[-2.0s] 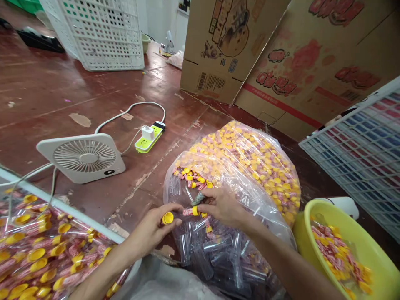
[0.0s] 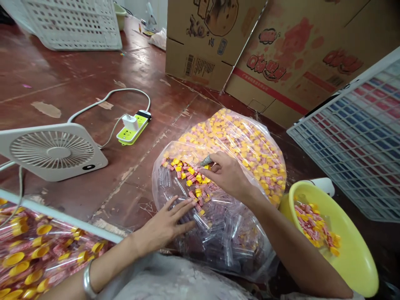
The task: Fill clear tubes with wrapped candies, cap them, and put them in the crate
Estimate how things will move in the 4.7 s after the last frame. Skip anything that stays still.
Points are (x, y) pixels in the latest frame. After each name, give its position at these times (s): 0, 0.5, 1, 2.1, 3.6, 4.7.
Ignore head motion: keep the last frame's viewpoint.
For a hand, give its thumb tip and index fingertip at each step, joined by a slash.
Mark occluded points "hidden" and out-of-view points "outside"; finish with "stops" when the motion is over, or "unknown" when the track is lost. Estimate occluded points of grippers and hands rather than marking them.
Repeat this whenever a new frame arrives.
clear candy tube with yellow cap: hidden hidden hidden (191, 206) (149, 200) (145, 216)
clear candy tube with yellow cap: hidden hidden hidden hidden (170, 196) (166, 209)
left hand: (184, 230)/(196, 223) (183, 194)/(188, 184) (187, 186)/(191, 188) (199, 207)/(197, 201) (168, 200)/(169, 196) (165, 214)/(166, 210)
right hand: (200, 170)/(209, 171) (209, 173)/(212, 173) (215, 182)/(220, 180) (187, 225)/(192, 200) (183, 182)/(185, 183) (190, 242)/(193, 240)

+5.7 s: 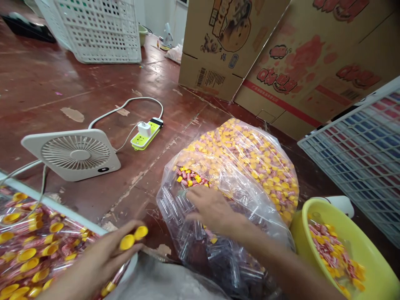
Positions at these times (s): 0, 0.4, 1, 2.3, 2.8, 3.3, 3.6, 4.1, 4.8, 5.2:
clear candy tube with yellow cap: hidden hidden hidden hidden (183, 200) (170, 189) (179, 219) (167, 204) (144, 213) (137, 217)
clear candy tube with yellow cap: hidden hidden hidden hidden (195, 200) (179, 190) (186, 217) (178, 200) (155, 207) (149, 210)
right hand: (187, 219)/(185, 202) (196, 193)/(195, 195) (216, 195)/(217, 195) (196, 180)/(194, 177) (193, 207)/(201, 204) (192, 203)/(194, 187) (196, 190)/(193, 188) (251, 178)/(253, 179) (204, 201)/(201, 198) (202, 199)/(198, 198)

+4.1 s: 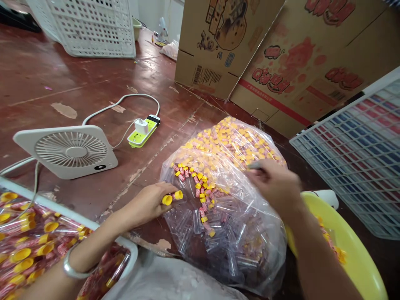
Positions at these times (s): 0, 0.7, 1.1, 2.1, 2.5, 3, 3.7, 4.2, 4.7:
large plastic bag of yellow-capped candies: (238, 150) (238, 150) (238, 150) (238, 150) (241, 148) (232, 151) (237, 161) stops
clear candy tube with yellow cap: (167, 200) (144, 209) (137, 213) (140, 213) (140, 214) (137, 217) (140, 216) (141, 214) (142, 220)
clear candy tube with yellow cap: (177, 196) (155, 203) (149, 206) (151, 206) (151, 206) (148, 208) (151, 207) (151, 206) (155, 212)
left hand: (175, 201)/(178, 200) (163, 211)/(151, 215) (156, 214)/(144, 218) (159, 213)/(154, 211) (155, 214)/(154, 205) (156, 213)/(154, 205) (157, 213)/(156, 207) (158, 213)/(156, 211) (166, 219)/(153, 224)
right hand: (248, 173)/(249, 174) (203, 197)/(199, 194) (200, 195)/(197, 194) (198, 196)/(198, 193) (221, 156)/(220, 163) (220, 147)/(225, 150) (190, 191)/(192, 187) (210, 174)/(206, 171) (202, 178)/(201, 181)

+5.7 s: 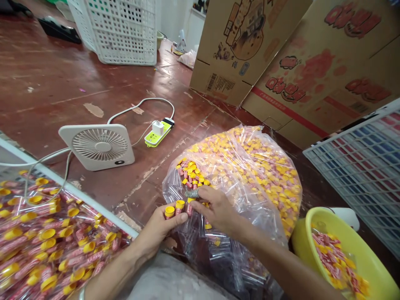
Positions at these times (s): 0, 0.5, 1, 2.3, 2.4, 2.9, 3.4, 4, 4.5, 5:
clear candy tube with yellow cap: (169, 212) (158, 220) hidden hidden hidden hidden hidden hidden hidden hidden
clear candy tube with yellow cap: (180, 206) (168, 212) hidden hidden hidden hidden hidden hidden hidden hidden
clear candy tube with yellow cap: (189, 208) (178, 214) hidden hidden hidden hidden hidden hidden hidden hidden
clear candy tube with yellow cap: hidden hidden hidden (195, 224) (194, 223) (172, 231) (181, 243) (170, 227) (157, 235) hidden
clear candy tube with yellow cap: hidden hidden hidden hidden hidden hidden hidden (195, 230) (179, 238) hidden
left hand: (190, 214)/(185, 217) (177, 224)/(174, 224) unknown
right hand: (189, 207)/(197, 208) (180, 239)/(187, 207) (209, 199)/(211, 203) (200, 223)/(210, 222) (198, 222)/(209, 222) (201, 195)/(202, 196) (206, 196)/(203, 197) (202, 230)/(210, 228) (194, 232)/(203, 228) (213, 188)/(212, 191)

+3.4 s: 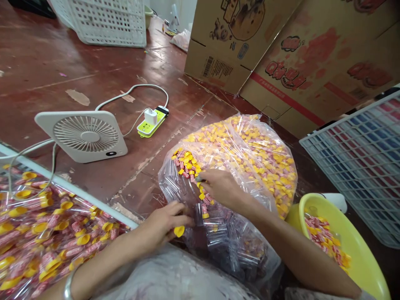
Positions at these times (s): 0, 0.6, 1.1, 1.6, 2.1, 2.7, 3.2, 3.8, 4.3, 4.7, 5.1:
clear candy tube with yellow cap: (179, 231) (167, 217) (154, 225) hidden hidden hidden hidden hidden hidden hidden hidden
clear candy tube with yellow cap: hidden (192, 218) (176, 226) hidden hidden hidden hidden hidden hidden hidden hidden
clear candy tube with yellow cap: hidden hidden hidden hidden hidden (186, 200) (180, 205) (171, 199) (154, 203) (159, 205) (164, 206)
clear candy tube with yellow cap: hidden hidden hidden hidden hidden hidden hidden hidden (169, 196) (172, 200) (179, 198)
left hand: (184, 228)/(194, 228) (189, 225)/(190, 214) (177, 229)/(179, 220) unknown
right hand: (203, 185)/(200, 186) (200, 218)/(207, 216) (192, 221)/(200, 216) (211, 177)/(209, 181) (208, 171)/(205, 172) (193, 192)/(198, 196) (183, 227)/(186, 204) (195, 177)/(194, 177) (199, 172)/(199, 173) (187, 174)/(185, 173) (179, 204)/(187, 200)

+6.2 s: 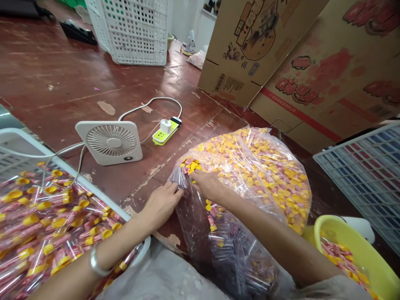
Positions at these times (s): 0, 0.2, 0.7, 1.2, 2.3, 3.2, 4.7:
clear candy tube with yellow cap: hidden (185, 185) (193, 207) (191, 189) (182, 205) (171, 196) hidden
clear candy tube with yellow cap: hidden hidden hidden hidden (192, 211) (180, 198) hidden
left hand: (175, 196)/(178, 198) (182, 195)/(186, 194) (199, 209)/(197, 210) (185, 188)/(193, 189) (199, 210)/(196, 214) (189, 202)/(187, 200) (191, 173)/(192, 169)
right hand: (193, 183)/(193, 182) (198, 184)/(199, 182) (187, 232)/(191, 208) (203, 183)/(202, 184) (190, 234)/(194, 211) (197, 191)/(196, 190) (204, 172)/(205, 172)

